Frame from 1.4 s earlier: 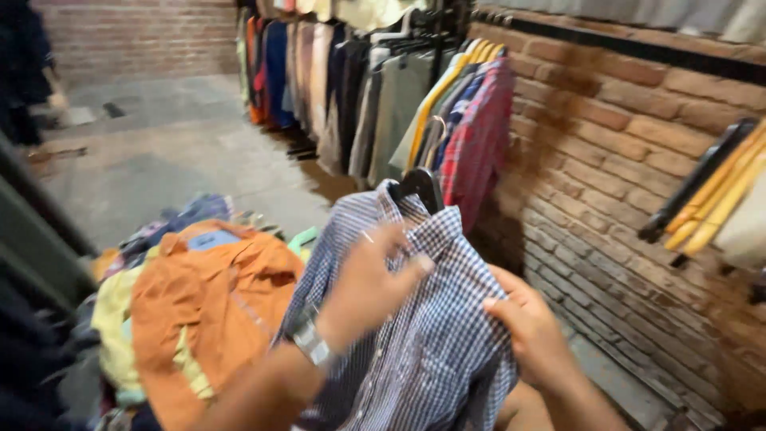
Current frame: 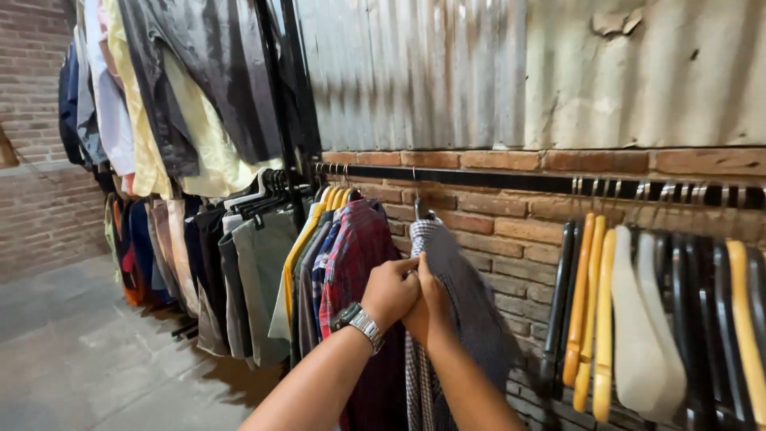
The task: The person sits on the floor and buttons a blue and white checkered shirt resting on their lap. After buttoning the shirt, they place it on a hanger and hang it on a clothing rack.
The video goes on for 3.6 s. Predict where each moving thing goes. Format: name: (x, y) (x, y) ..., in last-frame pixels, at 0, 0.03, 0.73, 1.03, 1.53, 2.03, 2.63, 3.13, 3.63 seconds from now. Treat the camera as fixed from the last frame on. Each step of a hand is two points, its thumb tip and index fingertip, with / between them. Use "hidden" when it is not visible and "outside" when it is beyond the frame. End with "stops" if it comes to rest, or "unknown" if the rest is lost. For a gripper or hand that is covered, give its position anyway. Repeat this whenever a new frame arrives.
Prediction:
blue and white checkered shirt on a hanger: (461, 317) (459, 317) (370, 324) (367, 318) stops
black hanger: (558, 299) (558, 299) (558, 299) (558, 299) (560, 268) (516, 249) (501, 232) (428, 376) outside
left hand: (415, 271)/(423, 259) (411, 269)/(419, 259) (355, 262)/(355, 256) (433, 299)/(436, 284) (534, 334)/(531, 335) (530, 318)/(521, 321) (481, 304)/(494, 305) outside outside
right hand: (404, 287)/(423, 250) (397, 288)/(419, 251) (348, 244)/(345, 263) (423, 337)/(434, 285) (540, 342)/(554, 326) (532, 328)/(552, 319) (477, 304)/(493, 287) (406, 410)/(411, 386) outside

